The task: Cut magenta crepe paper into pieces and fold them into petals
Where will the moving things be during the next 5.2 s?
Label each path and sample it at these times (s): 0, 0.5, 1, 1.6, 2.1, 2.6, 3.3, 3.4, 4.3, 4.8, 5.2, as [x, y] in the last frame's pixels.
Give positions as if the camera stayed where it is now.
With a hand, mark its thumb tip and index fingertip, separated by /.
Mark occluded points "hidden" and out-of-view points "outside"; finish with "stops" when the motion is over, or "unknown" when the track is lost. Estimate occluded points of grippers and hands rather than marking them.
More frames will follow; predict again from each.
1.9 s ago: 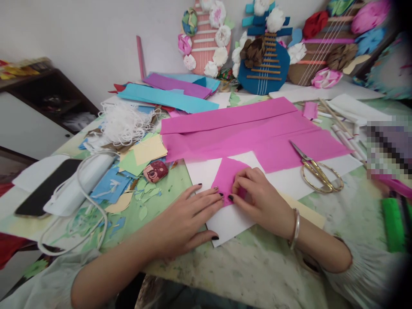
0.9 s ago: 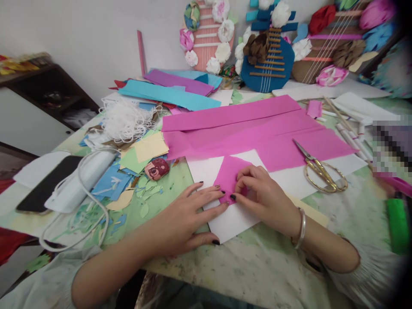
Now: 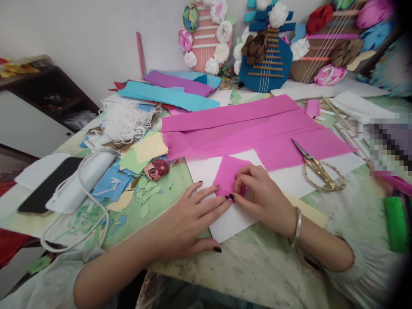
small folded magenta crepe paper piece: [230, 178] [231, 177] [233, 178] [233, 177] [232, 176] [233, 176] [232, 174] [232, 174] [234, 175] [237, 184] [230, 171]
left hand: [221, 247]/[233, 205] [223, 252]/[234, 206] [221, 251]/[233, 206] [215, 244]/[226, 199] [213, 241]/[227, 201] [211, 241]/[224, 204] [220, 270]/[231, 203] [220, 268]/[230, 203] [221, 259]/[230, 205] [204, 224]/[219, 195] [218, 192]/[222, 171]
right hand: [237, 192]/[238, 195] [241, 195]/[239, 192] [250, 193]/[238, 191] [244, 210]/[228, 198] [245, 211]/[229, 198] [247, 212]/[232, 206] [246, 209]/[231, 198] [245, 211]/[230, 198] [252, 200]/[243, 197] [274, 169]/[250, 161] [249, 169]/[243, 172]

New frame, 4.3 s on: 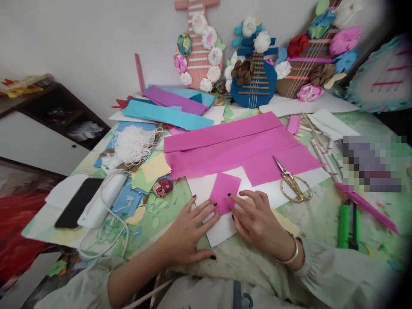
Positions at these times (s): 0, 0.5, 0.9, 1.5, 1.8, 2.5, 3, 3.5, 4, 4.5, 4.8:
small folded magenta crepe paper piece: [225, 192] [227, 201] [221, 189] [217, 193] [222, 196] stops
left hand: [215, 258]/[222, 217] [202, 234]/[213, 209] [212, 207]/[215, 190] [216, 209]/[222, 207] [217, 210]/[224, 213] [219, 205]/[222, 212] [218, 207]/[221, 214] [219, 205]/[223, 207] stops
right hand: [237, 214]/[231, 211] [254, 188]/[235, 183] [236, 187]/[232, 189] [238, 204]/[228, 201] [237, 208]/[230, 211] [234, 204]/[228, 212] [231, 203]/[228, 211] [231, 203]/[228, 207] [231, 204]/[227, 207] [236, 205]/[227, 204] [240, 207]/[230, 208]

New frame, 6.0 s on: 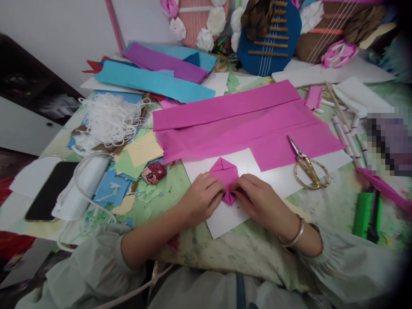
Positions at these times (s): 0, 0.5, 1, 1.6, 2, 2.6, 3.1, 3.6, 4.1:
left hand: [224, 192]/[225, 195] [223, 197]/[226, 197] [224, 227]/[228, 205] [228, 234]/[230, 210] [226, 238]/[228, 211] [225, 239]/[227, 209] [227, 241]/[229, 210] [230, 245]/[230, 210] [216, 216]/[223, 196]

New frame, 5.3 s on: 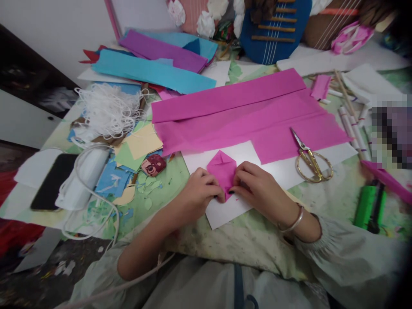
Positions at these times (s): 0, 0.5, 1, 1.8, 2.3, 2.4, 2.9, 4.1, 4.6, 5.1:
left hand: [216, 191]/[225, 201] [219, 187]/[224, 186] [219, 186]/[222, 184] [223, 190]/[225, 189] [223, 195]/[225, 190] [222, 199]/[225, 190] [215, 214]/[223, 198] [216, 214]/[227, 200] [214, 216]/[225, 200] [214, 212]/[224, 195]

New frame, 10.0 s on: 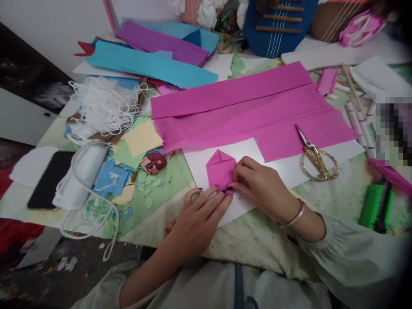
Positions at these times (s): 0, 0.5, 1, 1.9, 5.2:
right hand: [232, 183]/[238, 181] [240, 175]/[243, 174] [240, 179]/[247, 176] [240, 180]/[246, 178] [220, 209]/[223, 206]

